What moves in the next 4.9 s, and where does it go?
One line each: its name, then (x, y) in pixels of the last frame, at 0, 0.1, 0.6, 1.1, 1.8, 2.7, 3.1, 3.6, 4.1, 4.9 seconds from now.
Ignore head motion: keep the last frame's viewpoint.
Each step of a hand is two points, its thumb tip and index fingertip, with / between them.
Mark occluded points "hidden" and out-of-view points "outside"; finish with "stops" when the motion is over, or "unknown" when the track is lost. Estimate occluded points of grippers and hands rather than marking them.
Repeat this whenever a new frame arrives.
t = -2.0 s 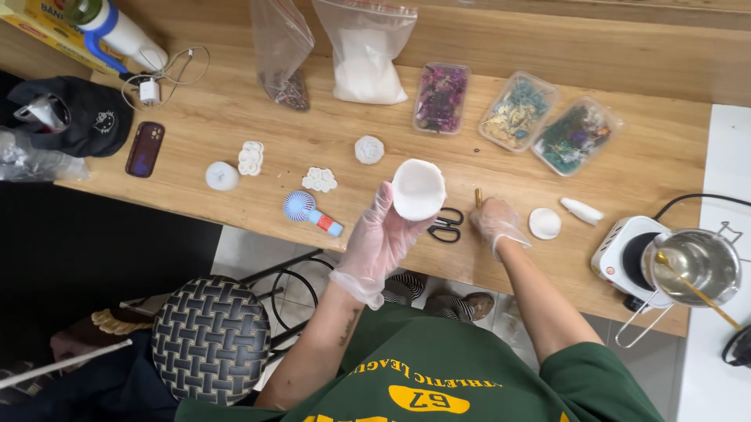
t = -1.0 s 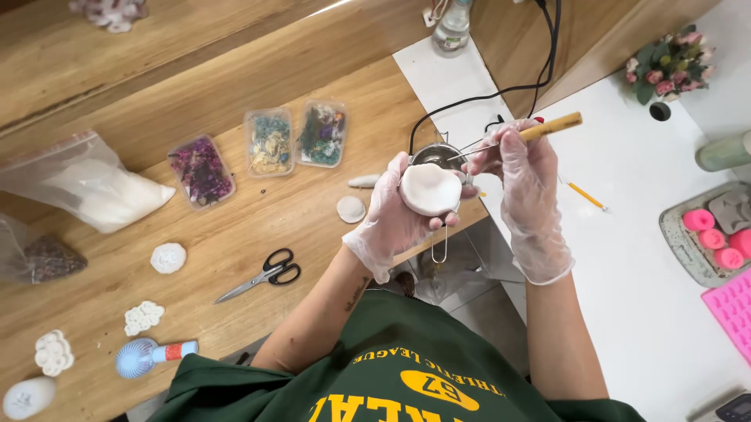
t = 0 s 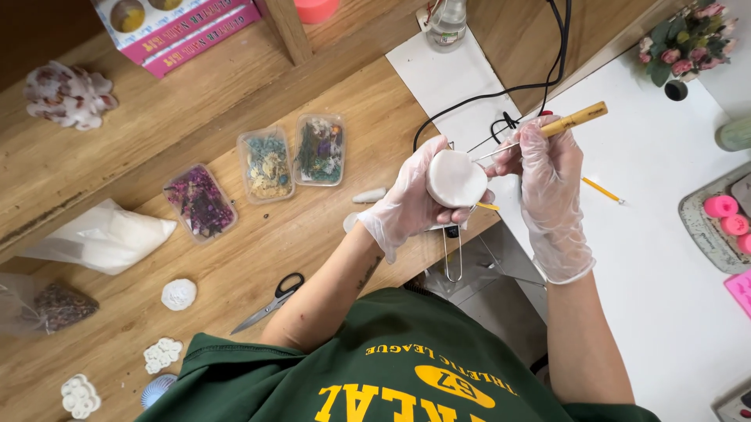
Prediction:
round white wax cup: (456, 178) (455, 180) (460, 176) (460, 176) (454, 169) (552, 342) (570, 356) (469, 170) (460, 174) (455, 171)
wooden-handled needle tool: (549, 129) (551, 131) (556, 130) (556, 132) (639, 144) (733, 237) outside (622, 158) (565, 151) (556, 160)
left hand: (439, 132)/(488, 176) (439, 134)/(492, 176) (443, 130)/(494, 173) (443, 129)/(485, 169) (439, 134)/(492, 142) (475, 295)/(550, 273) (496, 220)/(613, 254) (448, 123)/(496, 141) (447, 125)/(484, 163) (441, 128)/(479, 162)
right hand: (530, 127)/(519, 141) (530, 125)/(519, 136) (536, 124)/(528, 139) (535, 127)/(528, 137) (609, 130)/(589, 142) (734, 231)/(691, 234) outside/(707, 246) (598, 152)/(574, 153) (541, 148)/(527, 156) (533, 157)/(522, 165)

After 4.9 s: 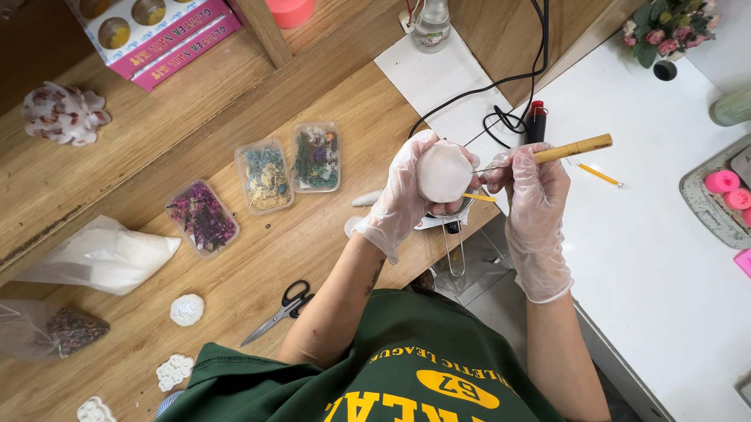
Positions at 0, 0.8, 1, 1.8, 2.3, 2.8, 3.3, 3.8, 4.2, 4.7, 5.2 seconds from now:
round white wax cup: (445, 171) (447, 167) (447, 166) (445, 162) (443, 160) (445, 161) (443, 159) stops
wooden-handled needle tool: (546, 155) (544, 165) (545, 165) (538, 167) (532, 169) (533, 173) (530, 173) (530, 173) (528, 174) (525, 181) (515, 176)
left hand: (427, 130)/(468, 161) (428, 132)/(468, 145) (426, 133)/(469, 144) (421, 130)/(464, 139) (419, 133)/(461, 134) (423, 134)/(459, 130) (419, 135)/(457, 129) (420, 136)/(457, 127) (421, 136)/(457, 129) (415, 137)/(449, 122) (417, 135)/(451, 119)
right hand: (523, 153)/(513, 161) (525, 158)/(512, 167) (529, 159)/(516, 167) (523, 160)/(509, 171) (516, 163)/(503, 172) (516, 167)/(503, 175) (516, 166)/(502, 175) (517, 167)/(503, 174) (511, 169)/(497, 176) (511, 174)/(498, 177) (518, 171)/(493, 180)

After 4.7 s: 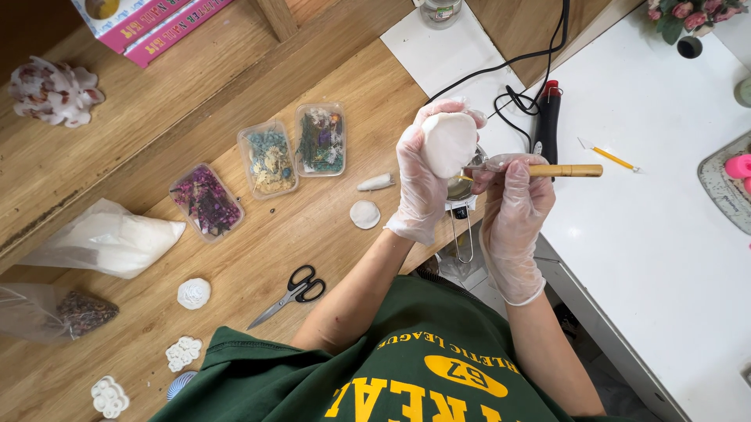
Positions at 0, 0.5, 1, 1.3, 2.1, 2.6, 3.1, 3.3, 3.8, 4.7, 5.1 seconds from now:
round white wax cup: (449, 144) (451, 143) (450, 145) (452, 146) (453, 145) (452, 143) (457, 144) (462, 143) (465, 152) stops
wooden-handled needle tool: (535, 170) (525, 165) (525, 165) (524, 165) (520, 168) (505, 176) (513, 181) (526, 184) (610, 201) stops
left hand: (419, 124)/(456, 108) (422, 122)/(457, 105) (424, 121)/(462, 112) (425, 122)/(465, 119) (424, 122)/(463, 109) (410, 129)/(460, 104) (422, 122)/(462, 100) (430, 120)/(470, 102) (431, 119)/(488, 114) stops
right hand: (520, 163)/(507, 166) (528, 160)/(502, 169) (524, 158)/(500, 169) (526, 157)/(502, 169) (516, 163)/(492, 173) (504, 172)/(486, 173) (511, 176)/(494, 176) (523, 178)/(505, 182) (606, 192)/(585, 190) (602, 188)/(596, 186) (607, 187)/(602, 187)

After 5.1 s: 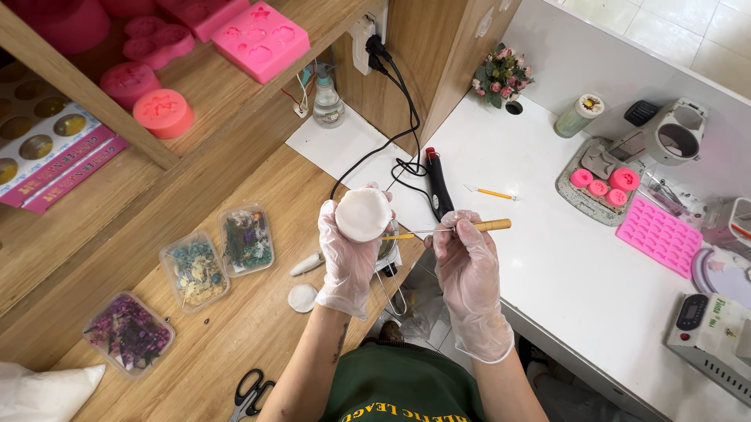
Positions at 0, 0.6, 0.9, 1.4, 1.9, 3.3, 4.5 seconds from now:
round white wax cup: (363, 215) (363, 213) (361, 208) (352, 210) stops
wooden-handled needle tool: (466, 227) (468, 225) (465, 222) (426, 230) (417, 236) (405, 247) (396, 246)
left hand: (332, 198)/(373, 188) (334, 198)/(371, 186) (327, 199)/(356, 177) (316, 200)/(347, 176) (323, 202)/(350, 178) (310, 203)/(338, 176) (315, 200)/(342, 175)
right hand: (464, 220)/(461, 221) (464, 218)/(456, 220) (459, 215)/(449, 222) (418, 224)/(412, 224) (411, 232)/(405, 233) (399, 244)/(388, 238) (390, 246)/(385, 237)

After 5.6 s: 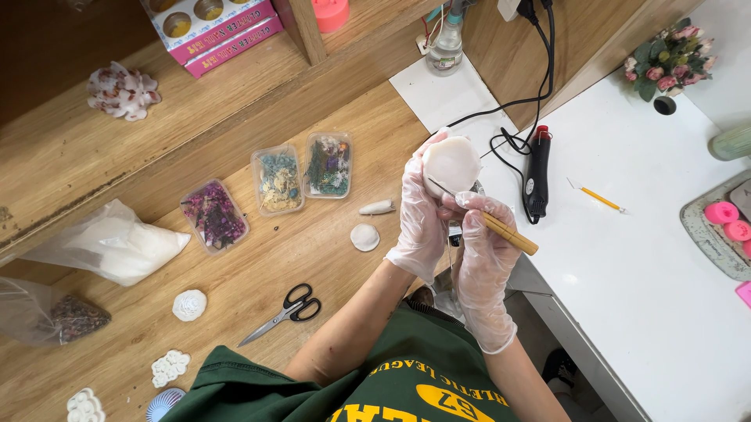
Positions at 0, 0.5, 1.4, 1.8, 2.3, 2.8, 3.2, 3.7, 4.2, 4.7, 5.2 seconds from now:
round white wax cup: (451, 165) (449, 164) (443, 164) (448, 170) (450, 185) (452, 189) stops
wooden-handled needle tool: (485, 218) (479, 215) (534, 196) (465, 183) (477, 177) (475, 180) (473, 183) (477, 178) (497, 191) (485, 200) (486, 191)
left hand: (416, 151)/(443, 133) (412, 151)/(441, 133) (410, 152)/(433, 134) (427, 154)/(449, 147) (428, 160)/(460, 171) (432, 158)/(469, 176) (433, 156)/(469, 180) (432, 155)/(471, 183) (431, 157)/(465, 182) (438, 159)/(467, 187) (438, 159)/(467, 190)
right hand: (472, 213)/(470, 200) (466, 211)/(465, 197) (526, 182)/(524, 171) (453, 190)/(451, 180) (459, 181)/(459, 185) (459, 190)/(462, 193) (462, 195)/(462, 191) (468, 188)/(470, 188) (477, 202)/(485, 199) (474, 211)/(467, 203) (472, 205)/(469, 201)

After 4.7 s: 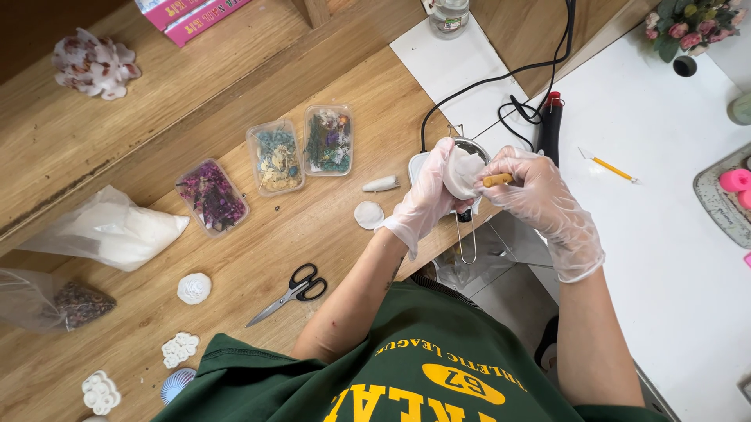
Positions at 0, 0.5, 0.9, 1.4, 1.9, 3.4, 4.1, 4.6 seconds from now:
round white wax cup: (464, 172) (463, 172) (462, 171) (462, 175) (464, 171) (337, 240) (320, 265) (329, 249)
wooden-handled needle tool: (495, 179) (497, 170) (506, 159) (484, 169) (530, 147) (466, 169) (453, 162) (422, 203)
left hand: (445, 135)/(476, 165) (445, 135)/(476, 168) (439, 133)/(473, 158) (445, 140)/(475, 165) (438, 140)/(469, 154) (330, 227)/(342, 225) (315, 244)/(325, 250) (333, 262)/(327, 239)
right hand: (483, 191)/(476, 182) (481, 185)/(478, 180) (487, 168)/(485, 156) (466, 175)/(473, 171) (497, 153)/(498, 148) (464, 181)/(470, 186) (444, 176)/(459, 176) (415, 225)/(404, 205)

